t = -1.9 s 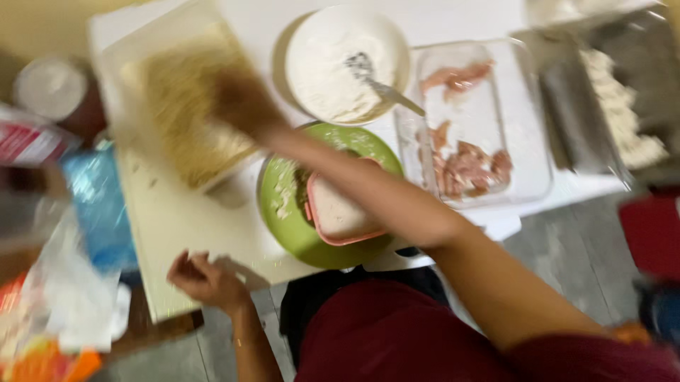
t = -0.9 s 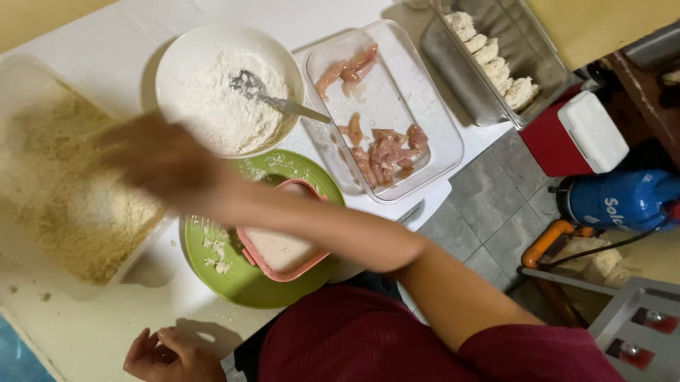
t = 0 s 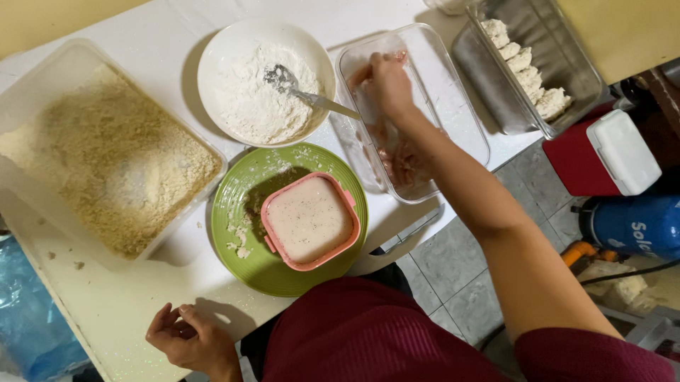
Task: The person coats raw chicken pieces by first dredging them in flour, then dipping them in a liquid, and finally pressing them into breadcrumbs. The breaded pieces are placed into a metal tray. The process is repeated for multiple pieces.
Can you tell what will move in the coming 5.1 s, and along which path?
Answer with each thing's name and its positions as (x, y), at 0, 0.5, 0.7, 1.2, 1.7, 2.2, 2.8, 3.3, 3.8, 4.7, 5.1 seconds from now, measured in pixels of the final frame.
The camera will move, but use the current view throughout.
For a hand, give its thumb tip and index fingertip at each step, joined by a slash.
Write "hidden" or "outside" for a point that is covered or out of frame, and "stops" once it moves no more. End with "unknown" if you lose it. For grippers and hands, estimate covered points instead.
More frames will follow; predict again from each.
raw chicken strip: (389, 59) (406, 70) (335, 174) (311, 197) (292, 216) (304, 221) (299, 218) (303, 217) (257, 101) (266, 107) (263, 107)
right hand: (363, 82)/(362, 77) (407, 79)/(414, 65) (355, 177)/(348, 160) (311, 223)/(305, 207) (309, 228)/(301, 203) (314, 217)/(314, 203) (325, 216)/(314, 203) (332, 217)/(312, 199) (271, 94)/(268, 86) (271, 94)/(272, 80) (264, 83)/(267, 79)

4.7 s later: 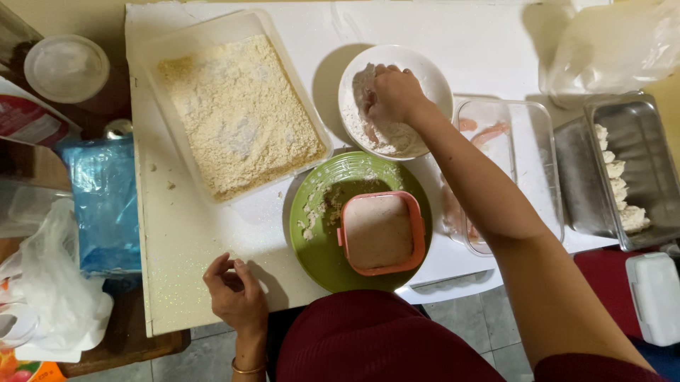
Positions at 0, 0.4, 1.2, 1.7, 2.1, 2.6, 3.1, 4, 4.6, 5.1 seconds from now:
raw chicken strip: (368, 119) (367, 118) (376, 120) (362, 98) (363, 101) (364, 105) (365, 108) hidden hidden (368, 115)
right hand: (375, 110)/(381, 99) (375, 99)/(379, 97) (374, 94)/(375, 87) (361, 101)/(357, 88) (389, 94)/(385, 88) (367, 108)/(372, 103) (409, 125)/(404, 122) (397, 120)/(396, 111) (389, 92)/(390, 84) (385, 130)/(383, 123)

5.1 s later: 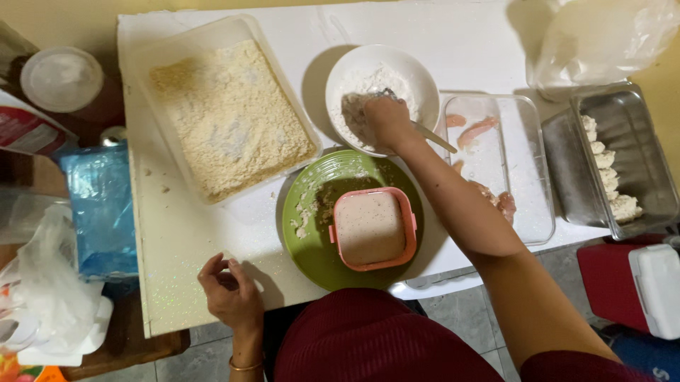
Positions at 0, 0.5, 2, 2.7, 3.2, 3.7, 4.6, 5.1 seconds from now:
raw chicken strip: (359, 115) (381, 98) (367, 240) (224, 120) (89, 140) stops
left hand: (233, 261)/(219, 257) (213, 270)/(200, 263) (214, 267)/(205, 260) (217, 266)/(211, 261) (221, 270)/(209, 262) stops
right hand: (376, 129)/(374, 122) (386, 94)/(385, 84) (382, 246)/(385, 218) (305, 112)/(303, 87) (279, 118)/(281, 104) (251, 168)/(256, 162) (265, 136)/(266, 135) (218, 106)/(220, 108)

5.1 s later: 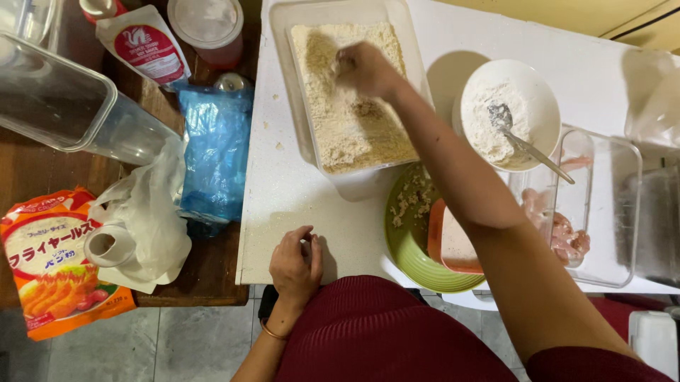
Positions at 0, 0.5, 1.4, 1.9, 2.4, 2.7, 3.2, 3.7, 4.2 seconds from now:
raw chicken strip: (364, 108) (364, 108) (364, 108) (364, 108) (348, 100) (341, 97) (355, 77) (364, 63) (364, 97)
right hand: (338, 79)/(338, 81) (391, 91)/(392, 99) (368, 72)/(362, 69) (332, 138)/(324, 124) (364, 73)/(353, 52) (325, 105)/(329, 64) (365, 52)/(346, 62) (366, 28)/(359, 56) (372, 76)/(373, 62)

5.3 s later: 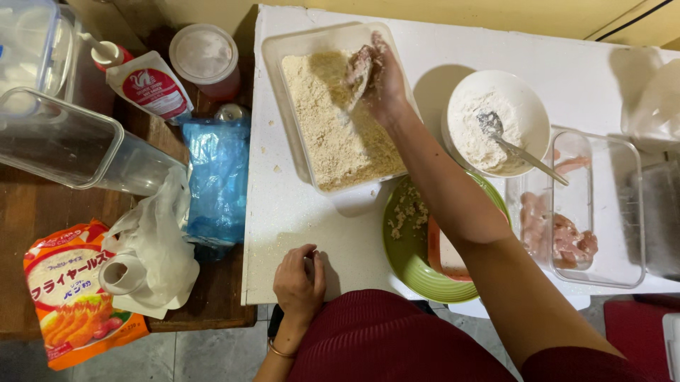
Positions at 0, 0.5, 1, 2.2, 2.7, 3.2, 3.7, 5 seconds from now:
raw chicken strip: (358, 81) (361, 117) (359, 126) (474, 105) outside hidden hidden hidden
long raw chicken strip: (572, 164) (572, 164) (572, 164) (572, 164) (572, 164) (572, 164) (572, 164) (554, 177)
left hand: (317, 253)/(312, 245) (318, 253)/(313, 246) (316, 253)/(313, 247) (291, 238)/(282, 237) unknown
right hand: (385, 41)/(360, 55) (355, 128)/(369, 107) (365, 94)/(348, 98) (535, 57)/(488, 83) outside outside (361, 109)/(350, 85) (553, 177)/(563, 179)

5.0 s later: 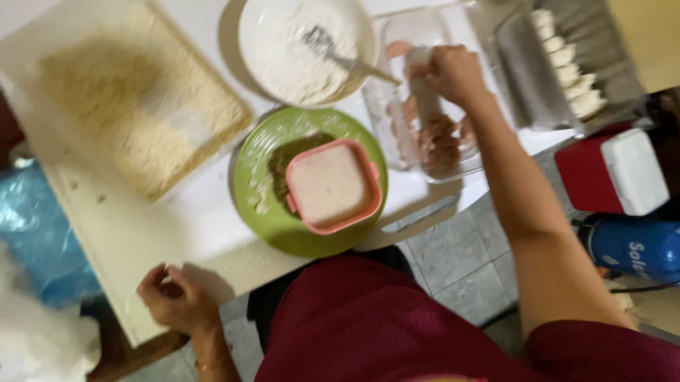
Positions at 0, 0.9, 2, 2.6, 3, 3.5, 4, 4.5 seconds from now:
long raw chicken strip: (421, 70) (338, 182) (337, 184) (313, 58) (313, 75) (311, 75) (309, 73) (305, 65)
left hand: (170, 268)/(162, 269) (178, 265)/(170, 265) (180, 265)/(173, 265) stops
right hand: (422, 69)/(432, 67) (333, 193)/(336, 187) (345, 190)/(342, 175) (317, 62)/(317, 56) (330, 71)/(326, 61) (317, 81)/(324, 84) (316, 73)/(330, 70) (326, 54)/(316, 44)

